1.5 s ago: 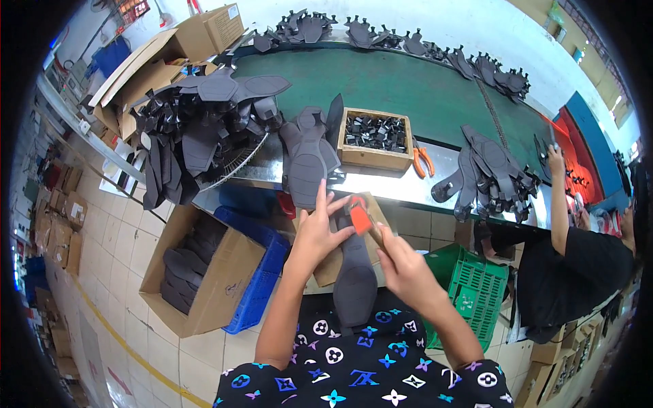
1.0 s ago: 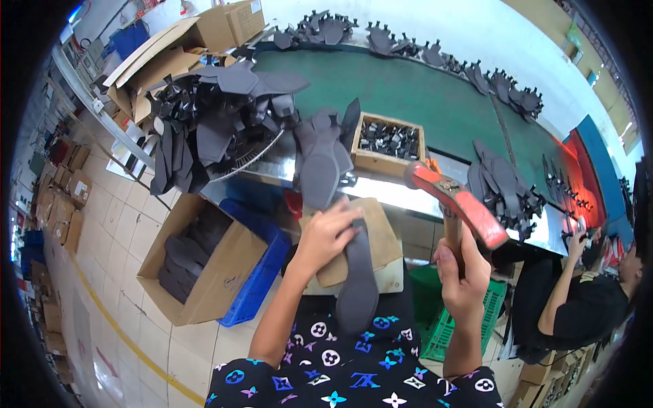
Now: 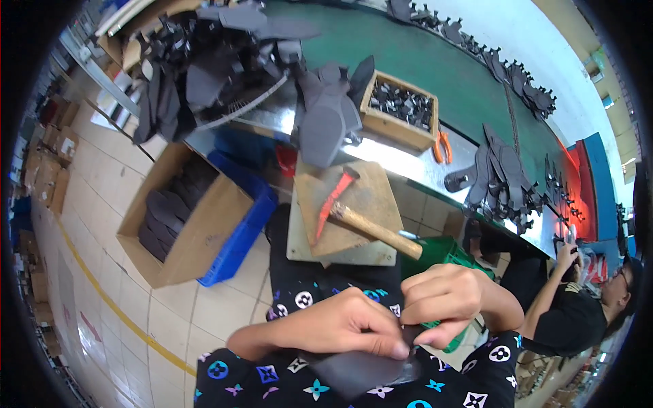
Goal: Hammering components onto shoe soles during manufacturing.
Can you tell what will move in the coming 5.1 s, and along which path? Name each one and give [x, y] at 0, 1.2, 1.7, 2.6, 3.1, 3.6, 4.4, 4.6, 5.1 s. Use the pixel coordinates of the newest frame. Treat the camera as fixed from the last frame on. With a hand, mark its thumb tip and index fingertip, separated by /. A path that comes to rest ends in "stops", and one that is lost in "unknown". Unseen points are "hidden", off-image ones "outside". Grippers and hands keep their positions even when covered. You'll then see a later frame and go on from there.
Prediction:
red-headed hammer with wooden handle: [357, 220] [357, 220] [357, 220] [394, 283] [463, 282] [482, 265] [463, 221] [439, 199] [381, 148]
black heeled shoe sole: [362, 369] [321, 87] [364, 89] [364, 89] [364, 89] hidden hidden hidden hidden
black heeled shoe sole: [481, 184] [481, 184] [487, 116] [347, 235] [355, 227] [355, 227] [355, 227] [355, 227] [354, 233]
small black heel tip: hidden hidden hidden hidden hidden [445, 128] [414, 245] [389, 223] [353, 175]
left hand: [392, 345]/[396, 343] [298, 116]/[314, 90] [415, 163]/[427, 102] [345, 195]/[330, 159] [386, 108]/[390, 104] [431, 136]/[429, 131] [385, 247]/[382, 253] [361, 195]/[363, 177] [355, 183]/[350, 169]
right hand: [418, 337]/[412, 322] [473, 215]/[475, 217] [492, 120]/[482, 118] [391, 302]/[387, 309] [435, 302]/[438, 277] [461, 275]/[460, 249] [415, 255]/[413, 242] [396, 231]/[402, 225] [365, 178]/[366, 170]

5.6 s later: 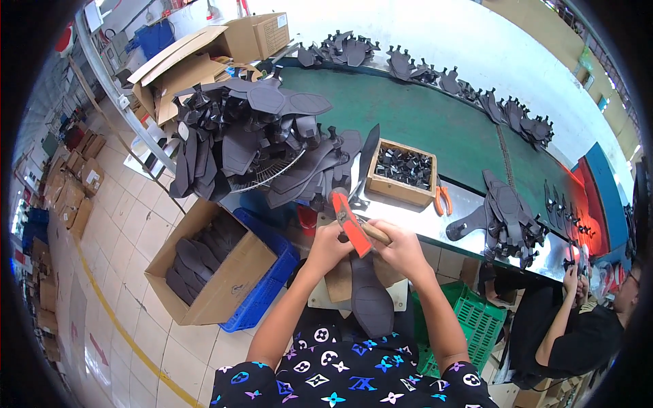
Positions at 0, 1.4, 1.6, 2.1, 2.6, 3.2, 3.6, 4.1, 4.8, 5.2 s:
red-headed hammer with wooden handle: [362, 228] [466, 252] [394, 236] [454, 241] [396, 231] [372, 258] stops
black heeled shoe sole: [368, 288] [369, 287] [368, 283] [370, 288] [369, 313] [389, 354] [403, 355] [411, 334] [355, 152] [355, 152]
black heeled shoe sole: [472, 221] [472, 221] [472, 221] [472, 221] [472, 221] [472, 221] [472, 221] [472, 221] [472, 221] [481, 181]
small black heel tip: [344, 237] [361, 232] [361, 232] [361, 232] [370, 263] [403, 312] [415, 321] [417, 291] hidden hidden
left hand: [360, 241]/[356, 228] [363, 253]/[341, 198] [364, 255]/[336, 195] [361, 258]/[361, 225] [369, 278]/[369, 270] [396, 333]/[409, 341] [404, 342]/[414, 352] [403, 307]/[411, 316] [311, 177]/[302, 161] [377, 214]/[372, 178]
right hand: [372, 241]/[369, 231] [427, 292]/[442, 256] [401, 276]/[408, 247] [429, 279]/[438, 250] [406, 260]/[410, 232] [421, 311]/[379, 320] [436, 319]/[394, 333] [436, 298]/[400, 290] [461, 234]/[467, 231] [484, 174]/[481, 184]

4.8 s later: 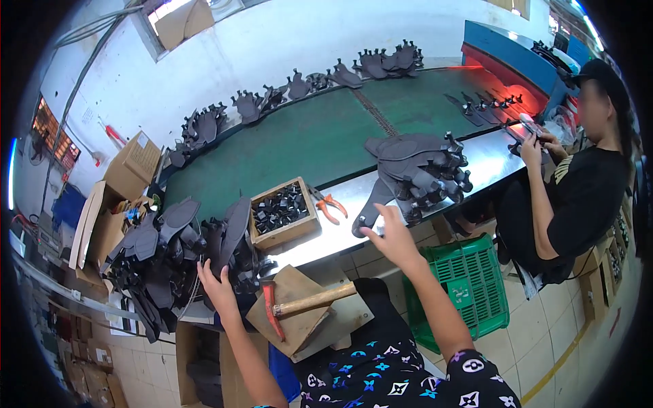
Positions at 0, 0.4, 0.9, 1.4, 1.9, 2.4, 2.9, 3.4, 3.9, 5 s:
red-headed hammer with wooden handle: [296, 305] [296, 305] [294, 306] [434, 307] [407, 290] [370, 264] [332, 296] [285, 261] [279, 287] [281, 297]
black heeled shoe sole: [377, 201] [347, 169] [229, 332] [294, 326] [299, 335] [299, 335] [299, 335] [313, 323] [318, 328] [318, 328]
small black heel tip: hidden hidden hidden hidden hidden [268, 277] [284, 311] [275, 281] [271, 295] hidden
left hand: [223, 269]/[208, 261] [275, 271]/[247, 249] [216, 324]/[216, 303] [272, 287]/[252, 273] [260, 215]/[262, 212] [259, 282]/[265, 270] [278, 318]/[273, 304] [286, 286]/[277, 278] [284, 292]/[277, 281] [287, 294]/[270, 275]
right hand: [369, 225]/[377, 216] [344, 162]/[350, 171] [319, 317]/[315, 273] [418, 322]/[426, 315] [390, 294]/[390, 300] [334, 287]/[327, 271] [290, 319]/[283, 306] [278, 280]/[279, 271] [286, 291]/[278, 283] [297, 314]/[284, 293]

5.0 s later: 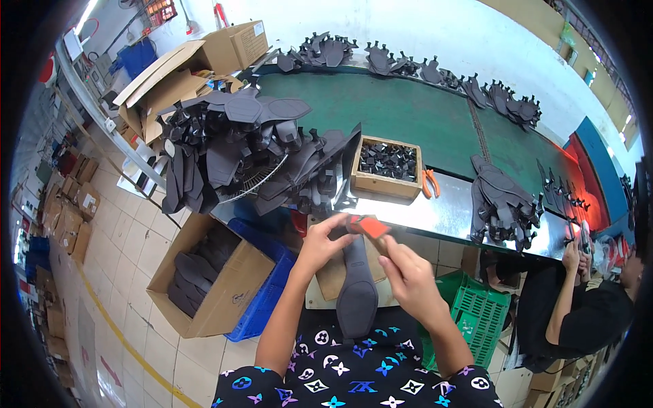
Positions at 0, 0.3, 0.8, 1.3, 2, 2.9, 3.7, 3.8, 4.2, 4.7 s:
red-headed hammer with wooden handle: [377, 237] [413, 260] [387, 242] [357, 263] [369, 269] stops
black heeled shoe sole: [357, 286] [355, 284] [356, 280] [363, 355] [367, 407] [376, 394] [293, 177] [310, 155] [330, 148] [330, 148]
small black heel tip: hidden hidden hidden [372, 305] [409, 378] [419, 362] hidden hidden hidden hidden
left hand: [355, 238]/[347, 210] [357, 246]/[322, 196] [356, 246]/[349, 214] [370, 323]/[370, 326] [388, 388]/[395, 386] [399, 376]/[402, 378] [298, 157]/[295, 138] [311, 144]/[308, 124] [484, 216]/[469, 191] [446, 191]/[442, 179]
right hand: [385, 261]/[387, 235] [395, 268]/[399, 243] [388, 263]/[391, 240] [371, 276]/[364, 257] [409, 380]/[401, 364] [417, 367]/[412, 351] [497, 250]/[506, 238] [512, 258]/[520, 250] [504, 227]/[521, 214] [494, 214]/[506, 202]

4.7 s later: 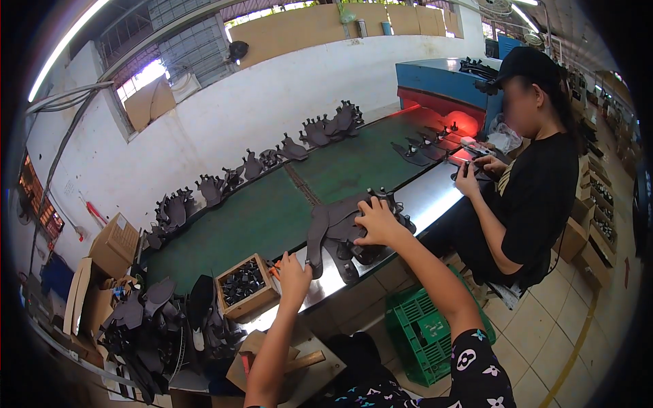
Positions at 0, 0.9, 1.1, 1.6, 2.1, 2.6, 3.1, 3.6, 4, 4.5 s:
bunch of black shoe soles: [340, 224] [333, 224] [327, 224] [311, 279] [295, 298] [267, 324] [275, 330] [272, 336] [273, 335] [267, 337]
black heeled shoe sole: hidden hidden hidden hidden hidden [344, 231] [344, 231] [340, 220] [340, 223] [331, 200]
left hand: [307, 264]/[298, 257] [336, 232]/[334, 230] [308, 206]/[335, 218] [295, 265]/[302, 268] [277, 305]/[282, 305] [251, 344]/[258, 339] [265, 354]/[275, 346] [263, 359]/[271, 344] [267, 360]/[272, 340] [264, 356]/[270, 337]
right hand: [358, 242]/[361, 223] [345, 185]/[350, 190] [335, 191]/[340, 197] [300, 298]/[304, 287] [355, 209]/[358, 201] [362, 227]/[366, 217] [351, 253]/[336, 238] [339, 227]/[343, 227] [338, 237]/[342, 233] [316, 190]/[330, 191]

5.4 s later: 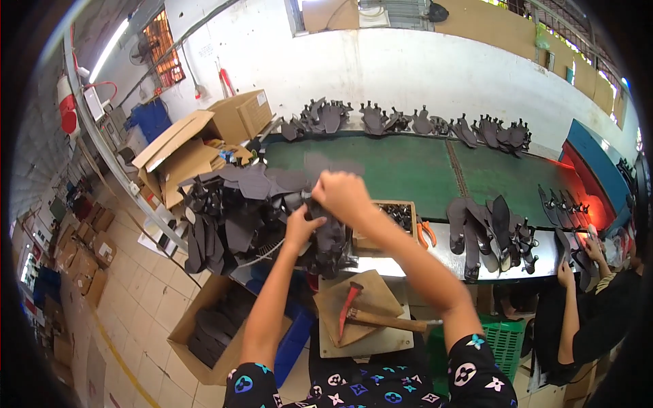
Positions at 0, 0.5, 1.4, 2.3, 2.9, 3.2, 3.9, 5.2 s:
red-headed hammer with wooden handle: [369, 318] [369, 318] [369, 318] [473, 354] [443, 333] [455, 325] [453, 295] [392, 266]
bunch of black shoe soles: [306, 199] [334, 207] stops
black heeled shoe sole: [329, 171] [329, 237] [373, 249] [365, 321] [365, 321] [365, 321] [365, 321] [365, 332]
small black heel tip: hidden hidden hidden hidden hidden hidden [399, 312] [369, 279]
left hand: [320, 220]/[314, 211] [320, 232]/[318, 217] [398, 270]/[375, 235] [380, 239]/[379, 228] [369, 224]/[369, 221] [374, 218]/[374, 213] [387, 316]/[388, 305] [371, 285]/[367, 275]
right hand: [317, 186]/[326, 188] [315, 239]/[319, 232] [418, 243]/[395, 238] [456, 356]/[454, 353] [433, 342]/[434, 336] [438, 328]/[433, 327] [403, 319]/[398, 304] [381, 288]/[382, 278]

